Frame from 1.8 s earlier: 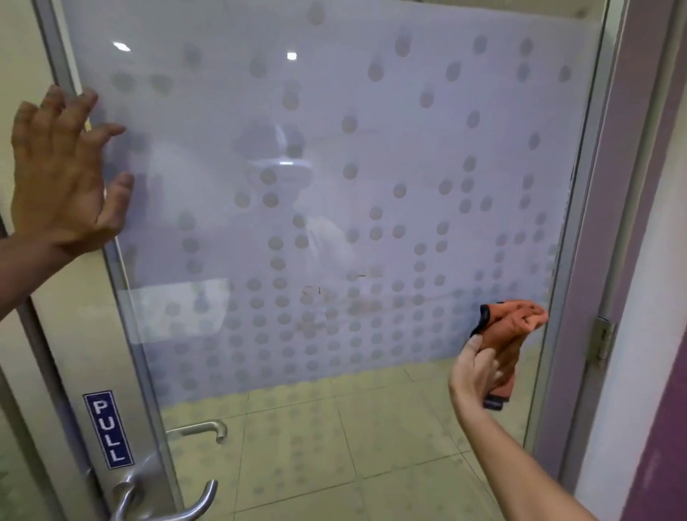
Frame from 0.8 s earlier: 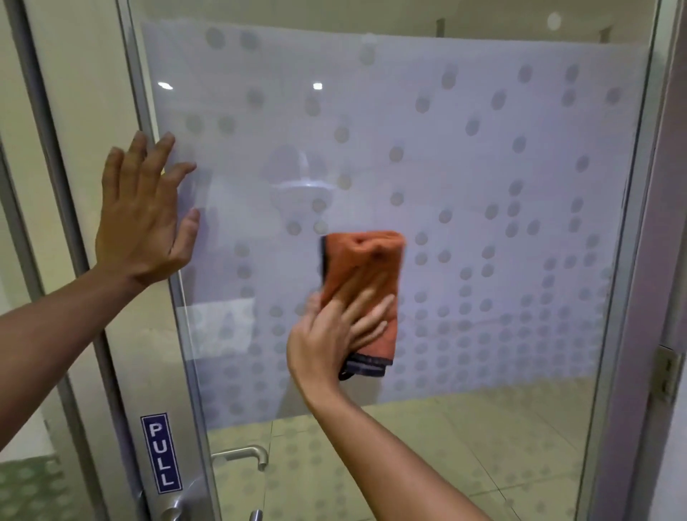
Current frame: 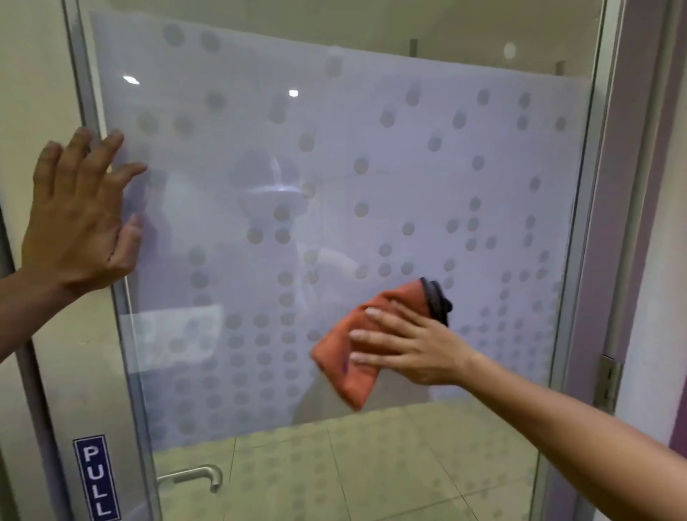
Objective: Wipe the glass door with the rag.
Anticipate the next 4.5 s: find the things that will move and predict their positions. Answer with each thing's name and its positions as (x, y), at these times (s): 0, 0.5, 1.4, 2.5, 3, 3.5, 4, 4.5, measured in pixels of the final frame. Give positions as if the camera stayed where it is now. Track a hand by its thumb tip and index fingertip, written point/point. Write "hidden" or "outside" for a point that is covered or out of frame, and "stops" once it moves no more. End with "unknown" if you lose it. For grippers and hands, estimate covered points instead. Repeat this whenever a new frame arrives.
orange rag with black trim: (376, 335) (535, 215) (218, 326) hidden hidden (362, 404) (252, 456) (354, 424)
left hand: (143, 220)/(138, 169) (149, 219)/(140, 172) (133, 203)/(135, 157) unknown
right hand: (383, 346)/(351, 344) (506, 209)/(530, 199) (214, 358)/(184, 324) unknown

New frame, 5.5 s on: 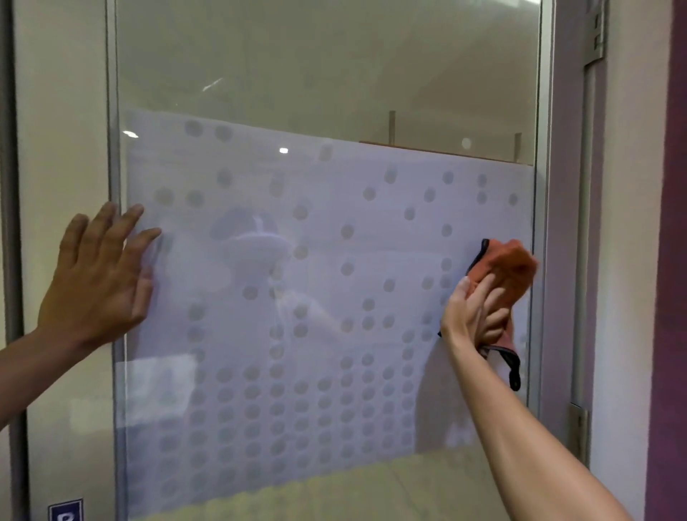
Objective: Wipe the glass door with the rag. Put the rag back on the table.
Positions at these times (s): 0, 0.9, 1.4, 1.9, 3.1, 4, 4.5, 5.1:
orange rag with black trim: (500, 295) (173, 386) (234, 500) outside hidden hidden hidden hidden
left hand: (150, 271)/(147, 228) (98, 253)/(123, 207) (104, 261)/(125, 217) (110, 291)/(140, 249) unknown
right hand: (469, 279)/(497, 275) (173, 443)/(140, 399) outside outside outside unknown

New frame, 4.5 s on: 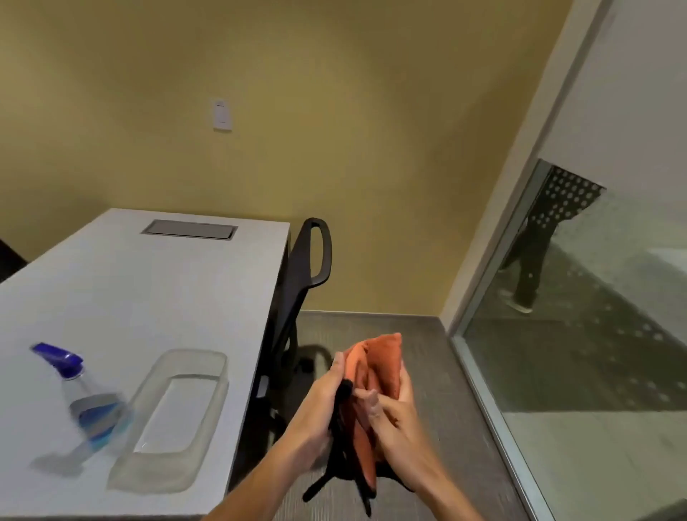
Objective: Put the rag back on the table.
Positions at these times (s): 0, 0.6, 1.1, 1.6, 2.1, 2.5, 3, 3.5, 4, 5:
orange rag with black trim: (367, 408) (329, 385) (305, 398) (209, 344) (180, 337) (198, 340) (189, 358) (192, 366) (187, 370) (191, 381)
left hand: (351, 358)/(383, 379) (308, 382)/(304, 376) (287, 417)/(276, 396) (142, 336)/(151, 342) (122, 327)/(138, 318) (166, 337)/(153, 323) (168, 351)/(150, 341) (165, 361)/(159, 346) (163, 354)/(165, 356) (176, 402)/(181, 372)
right hand: (367, 391)/(344, 387) (351, 360)/(341, 356) (324, 369)/(311, 362) (248, 304)/(240, 290) (210, 323)/(212, 313) (218, 330)/(219, 323) (204, 350)/(216, 335) (212, 359)/(221, 343) (207, 397)/(199, 379) (186, 403)/(201, 391)

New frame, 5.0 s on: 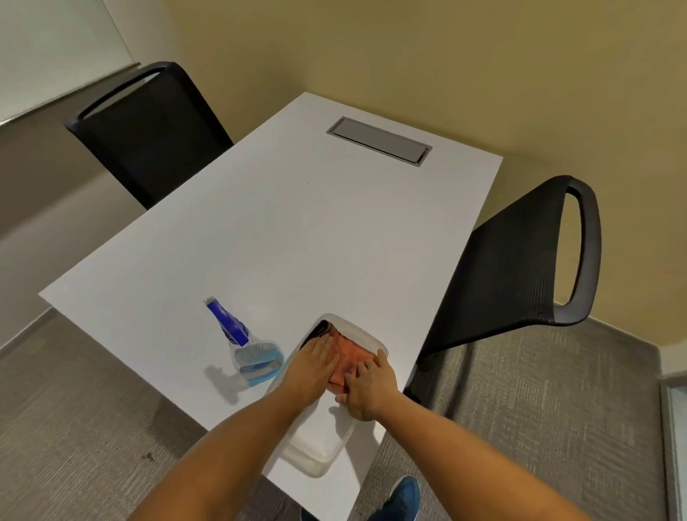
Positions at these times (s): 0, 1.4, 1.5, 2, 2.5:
orange rag with black trim: (343, 359) (330, 349) stops
clear spray bottle with blue nozzle: (248, 346) (248, 349) (249, 349) (291, 331) (309, 398)
left hand: (325, 377)/(337, 343) (281, 409)/(265, 390) (281, 409)/(265, 389) (279, 416)/(270, 399) (280, 413)/(272, 399)
right hand: (335, 394)/(351, 374) (233, 365)/(242, 338) (232, 364)/(243, 338) (267, 347)/(283, 335) (283, 412)/(300, 391)

